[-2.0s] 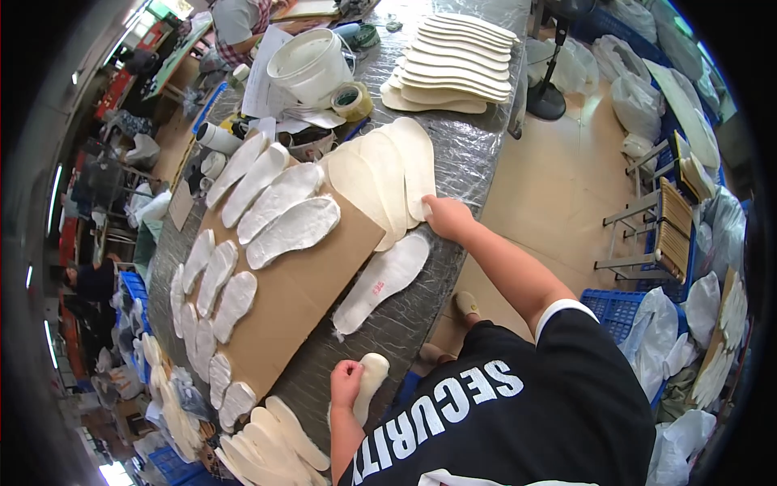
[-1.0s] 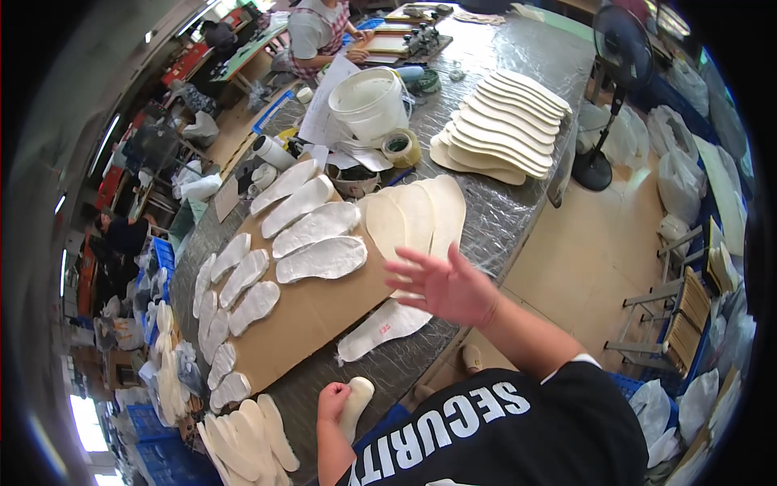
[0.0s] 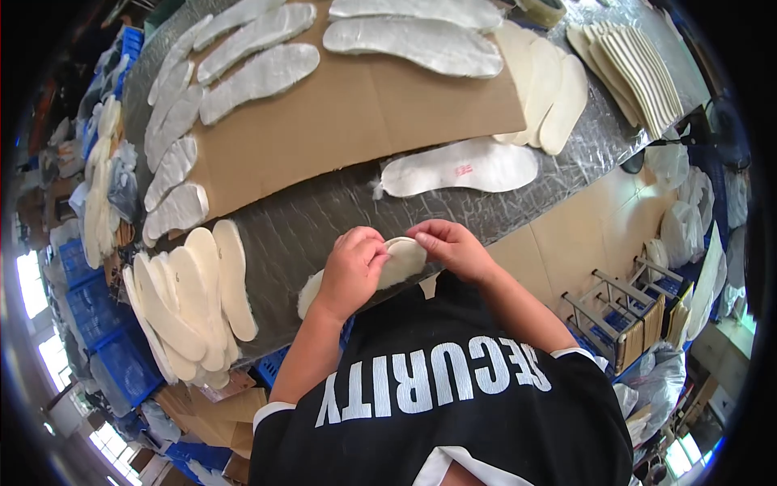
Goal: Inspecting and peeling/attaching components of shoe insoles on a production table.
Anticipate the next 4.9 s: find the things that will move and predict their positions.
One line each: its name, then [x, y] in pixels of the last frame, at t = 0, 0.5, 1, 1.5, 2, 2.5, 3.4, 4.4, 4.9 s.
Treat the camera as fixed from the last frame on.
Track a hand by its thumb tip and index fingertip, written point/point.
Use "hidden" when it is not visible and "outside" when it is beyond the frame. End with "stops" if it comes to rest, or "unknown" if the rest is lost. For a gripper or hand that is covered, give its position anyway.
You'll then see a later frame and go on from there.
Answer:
cream fleece-lined insole: [370, 272] [335, 282] [368, 267] [366, 275] [365, 284] [359, 292] [365, 292] [395, 282] [416, 270]
left hand: [385, 256]/[380, 251] [370, 272]/[364, 268] [365, 250]/[360, 250] [399, 265]/[398, 263] [410, 274]/[405, 269] [411, 291]/[412, 287] [404, 277]/[402, 273] [389, 283]/[380, 276] [390, 265]/[385, 258]
right hand: [415, 241]/[408, 236] [389, 285]/[384, 268] [378, 274]/[374, 249] [422, 240]/[407, 250] [413, 262]/[409, 267] [414, 276]/[414, 278] [411, 292]/[411, 284] [416, 275]/[407, 249] [424, 241]/[408, 229]

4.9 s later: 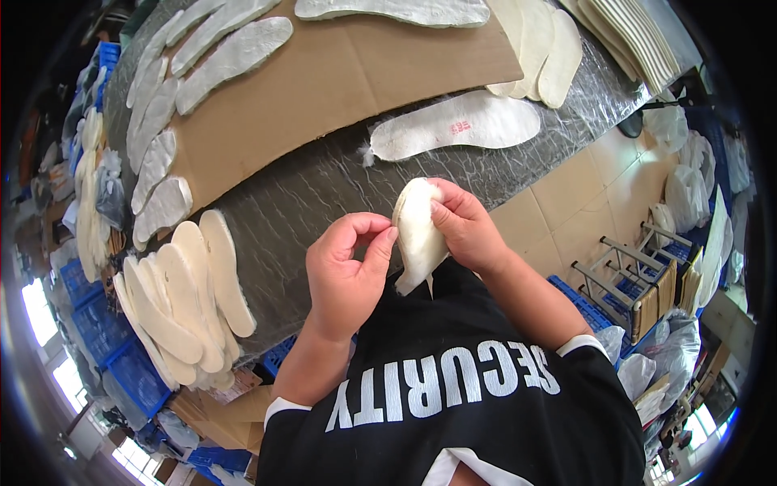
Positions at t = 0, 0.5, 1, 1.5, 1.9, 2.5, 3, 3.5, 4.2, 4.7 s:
cream fleece-lined insole: [419, 237] [405, 239] [413, 278] [452, 313] [449, 308] [447, 298] [450, 290] [425, 259] [410, 277] [387, 282]
left hand: [388, 233]/[382, 226] [370, 232]/[368, 224] [392, 257]/[392, 256] [436, 307]/[435, 312] [437, 305]/[433, 283] [434, 284]/[427, 283] [440, 292]/[429, 278] [410, 245]/[401, 241] [394, 264]/[368, 224] [293, 258]/[301, 251]
right hand: [425, 204]/[406, 193] [407, 223]/[404, 215] [421, 261]/[417, 264] [437, 286]/[440, 295] [439, 287]/[450, 297] [444, 290]/[442, 283] [454, 275]/[447, 266] [430, 258]/[423, 247] [422, 287]/[416, 276] [441, 293]/[429, 267]

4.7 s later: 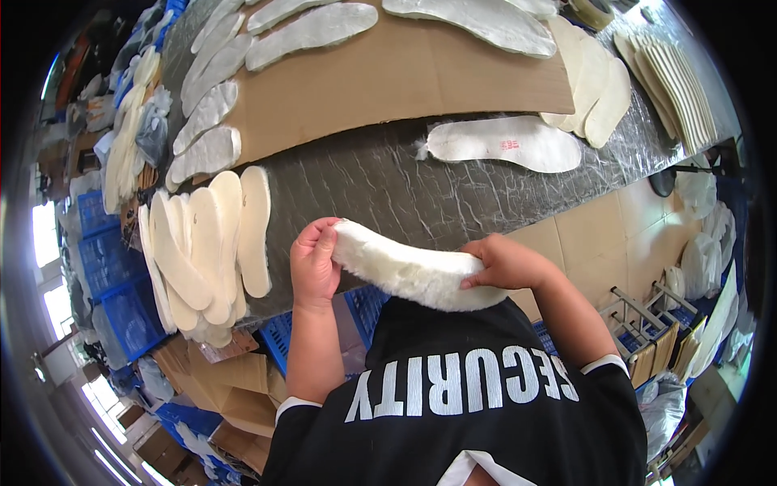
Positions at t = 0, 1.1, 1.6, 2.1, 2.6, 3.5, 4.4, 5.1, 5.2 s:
cream fleece-lined insole: [413, 272] [383, 226] [397, 229] [409, 232] [404, 247] [417, 270] [427, 273] [416, 265] [420, 267]
left hand: [330, 228]/[337, 224] [309, 243]/[287, 205] [386, 290]/[321, 202] [395, 281]/[358, 284] [379, 288]/[344, 261] [373, 266]/[361, 264] [380, 255]/[376, 258] [383, 241]/[381, 237] [395, 250]/[391, 240]
right hand: [460, 294]/[453, 269] [454, 244]/[436, 228] [380, 277]/[345, 195] [379, 278]/[364, 235] [396, 294]/[341, 220] [395, 287]/[363, 257] [401, 267]/[376, 244] [410, 241]/[400, 258] [413, 242]/[402, 255]

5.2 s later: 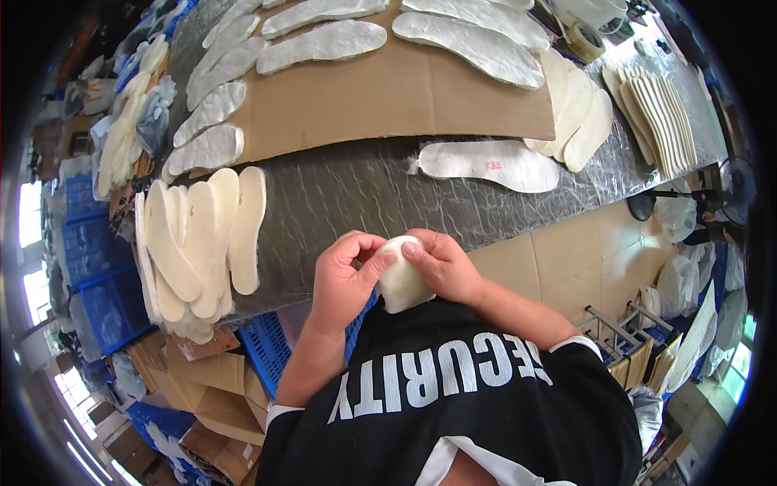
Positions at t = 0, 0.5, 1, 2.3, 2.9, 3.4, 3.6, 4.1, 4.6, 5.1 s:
cream fleece-lined insole: [403, 275] [392, 278] [397, 225] [175, 234] hidden hidden hidden hidden hidden hidden
white fleece insole with red stamp: [490, 163] [490, 163] [490, 163] [490, 163] [490, 163] [490, 163] [490, 163] [496, 175] [453, 205] [453, 200]
left hand: [385, 254]/[382, 244] [348, 221]/[350, 222] [384, 230]/[362, 190] [167, 284]/[152, 283] [324, 188]/[316, 166] [703, 217]/[729, 277] [569, 207]/[562, 201] [393, 180]/[384, 164] [347, 224]/[351, 213] [305, 234]/[307, 225]
right hand: [402, 247]/[390, 259] [407, 284]/[411, 278] [412, 262]/[405, 207] [496, 325]/[489, 309] [497, 342]/[492, 327] [704, 376]/[740, 299] [710, 333]/[714, 319] [538, 188]/[536, 179] [514, 208]/[511, 205] [516, 192]/[518, 175]

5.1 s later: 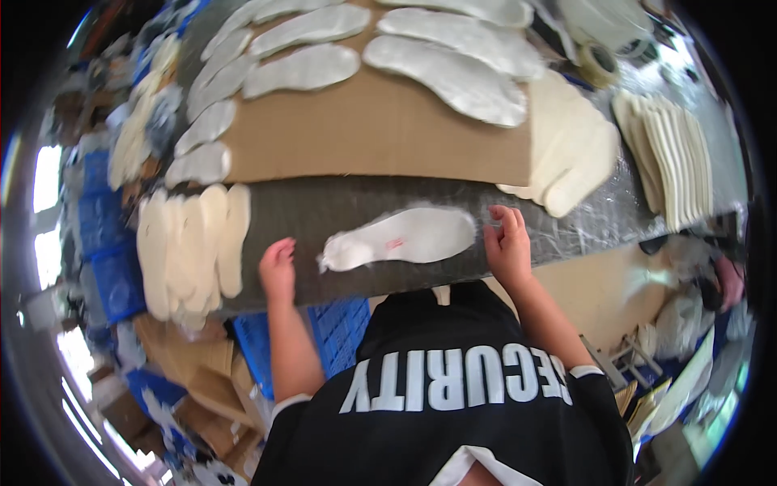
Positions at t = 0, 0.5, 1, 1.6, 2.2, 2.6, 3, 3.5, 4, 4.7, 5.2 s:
cream felt insole marked 6: [583, 170] [583, 170] [592, 166] [644, 186] [731, 266] [553, 241] [359, 264] [423, 240] stops
fanned bunch of cream felt insoles: [552, 136] [552, 136] [559, 131] [548, 130] [558, 138] [567, 156] stops
left hand: [286, 247]/[288, 238] [513, 247]/[525, 228] [519, 199]/[523, 187] [514, 195]/[507, 186] [536, 152]/[524, 161] [501, 155]/[549, 178] [338, 308]/[330, 256] [389, 293]/[377, 241] [391, 287]/[385, 240] [387, 276]/[389, 234] [388, 273]/[391, 231]
right hand: [490, 230]/[494, 213] [545, 214]/[557, 195] [544, 213]/[555, 202] [654, 196]/[654, 200] [700, 281]/[705, 288] [504, 330]/[502, 324] [464, 274]/[466, 253] [460, 263]/[463, 233] [455, 263]/[449, 235] stops

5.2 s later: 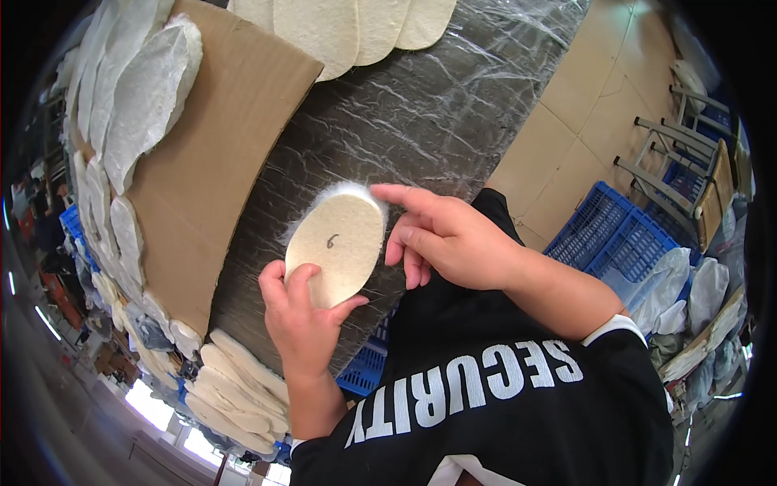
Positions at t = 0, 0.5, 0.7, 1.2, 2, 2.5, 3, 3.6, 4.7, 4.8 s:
white fleece insole with red stamp: [334, 194] [334, 194] [334, 194] [334, 194] [334, 194] [359, 249] [357, 245] stops
cream felt insole marked 6: [331, 253] [344, 269] [347, 276] [357, 273] [351, 276] [330, 300] [321, 304] [326, 294] [317, 293] [314, 293]
left hand: [362, 299]/[313, 270] [377, 325]/[320, 283] [331, 326]/[305, 311] [323, 310]/[312, 306] [321, 336]/[309, 327] [327, 317]/[332, 312] [329, 315]/[319, 316] [319, 319]/[325, 316] [300, 323]/[302, 322] [296, 325]/[301, 318]
right hand: [406, 237]/[372, 201] [401, 284]/[326, 242] [417, 280]/[346, 238] [415, 278]/[360, 230] [370, 331]/[315, 300] [361, 314]/[308, 312] [352, 319]/[300, 305] [358, 303]/[300, 301] [307, 305]/[306, 294] [300, 301]/[303, 294]

